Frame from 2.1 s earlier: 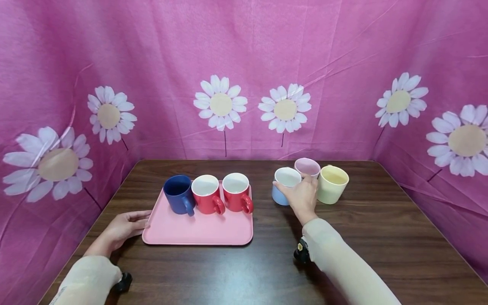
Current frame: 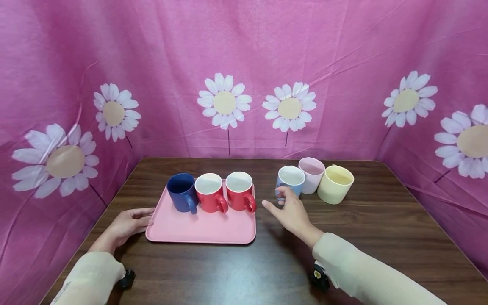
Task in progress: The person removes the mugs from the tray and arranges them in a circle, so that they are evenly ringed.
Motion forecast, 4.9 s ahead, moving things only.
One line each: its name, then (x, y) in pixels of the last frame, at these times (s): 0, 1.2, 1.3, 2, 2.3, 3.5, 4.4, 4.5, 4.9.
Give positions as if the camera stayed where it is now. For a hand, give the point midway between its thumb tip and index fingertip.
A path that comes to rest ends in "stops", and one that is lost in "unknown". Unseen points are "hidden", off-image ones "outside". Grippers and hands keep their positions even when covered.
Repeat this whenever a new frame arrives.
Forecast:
red mug with white inside: (239, 191) (239, 191) (239, 191) (240, 191) (239, 191) (258, 198) (300, 212) (304, 212) (321, 212)
right hand: (275, 197) (253, 204) (253, 204) (255, 207) (254, 207) (282, 215) (329, 229) (335, 230) (353, 231)

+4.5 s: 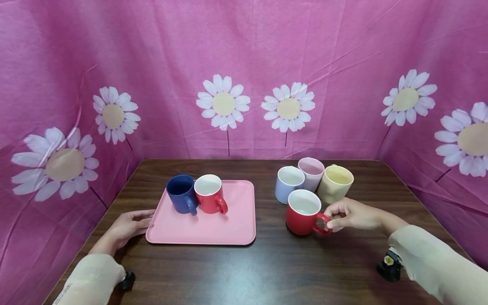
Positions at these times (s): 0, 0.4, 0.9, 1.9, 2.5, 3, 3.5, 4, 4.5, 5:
red mug with white inside: (303, 213) (321, 213) (335, 211) (343, 208) stops
right hand: (334, 230) (352, 231) (368, 230) (374, 228) (376, 224) (377, 204) (357, 184) (320, 181) (285, 189) (260, 198)

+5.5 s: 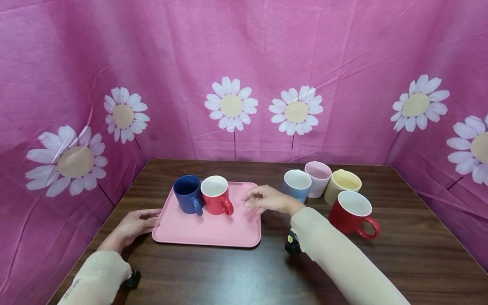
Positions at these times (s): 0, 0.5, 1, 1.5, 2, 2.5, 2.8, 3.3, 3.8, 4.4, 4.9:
red mug with white inside: (215, 195) (215, 195) (215, 195) (215, 195) (218, 200) (226, 209) (236, 206) (258, 206) (277, 211) (301, 221) (318, 225)
right hand: (249, 205) (235, 209) (229, 209) (229, 211) (235, 214) (248, 221) (258, 219) (281, 220) (302, 226) (329, 240) (347, 245)

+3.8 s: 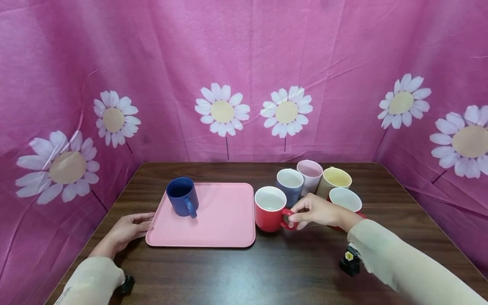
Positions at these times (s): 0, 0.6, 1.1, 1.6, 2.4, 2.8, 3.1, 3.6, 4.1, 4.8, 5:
red mug with white inside: (270, 209) (293, 219) (310, 221) (318, 221) stops
right hand: (295, 223) (321, 236) (338, 240) (346, 240) (349, 241) (353, 237) (358, 228) (349, 205) (316, 192) (263, 192) (251, 195)

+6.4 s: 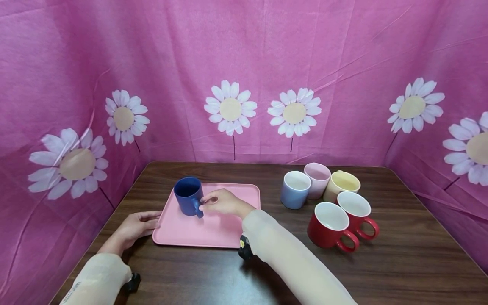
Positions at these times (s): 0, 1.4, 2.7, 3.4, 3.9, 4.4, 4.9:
dark blue mug: (189, 196) (189, 202) (214, 213) (248, 205) (262, 206) (271, 213) (283, 213)
right hand: (203, 207) (203, 217) (236, 223) (267, 220) (277, 225) (286, 234) (295, 234)

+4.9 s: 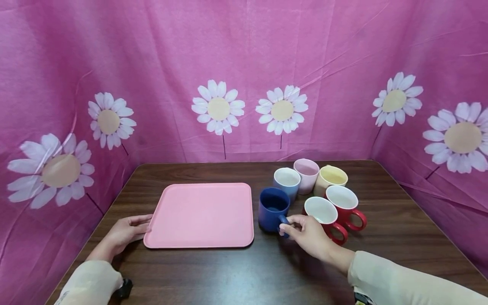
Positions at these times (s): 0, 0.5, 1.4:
dark blue mug: (274, 210) (282, 209) (287, 207)

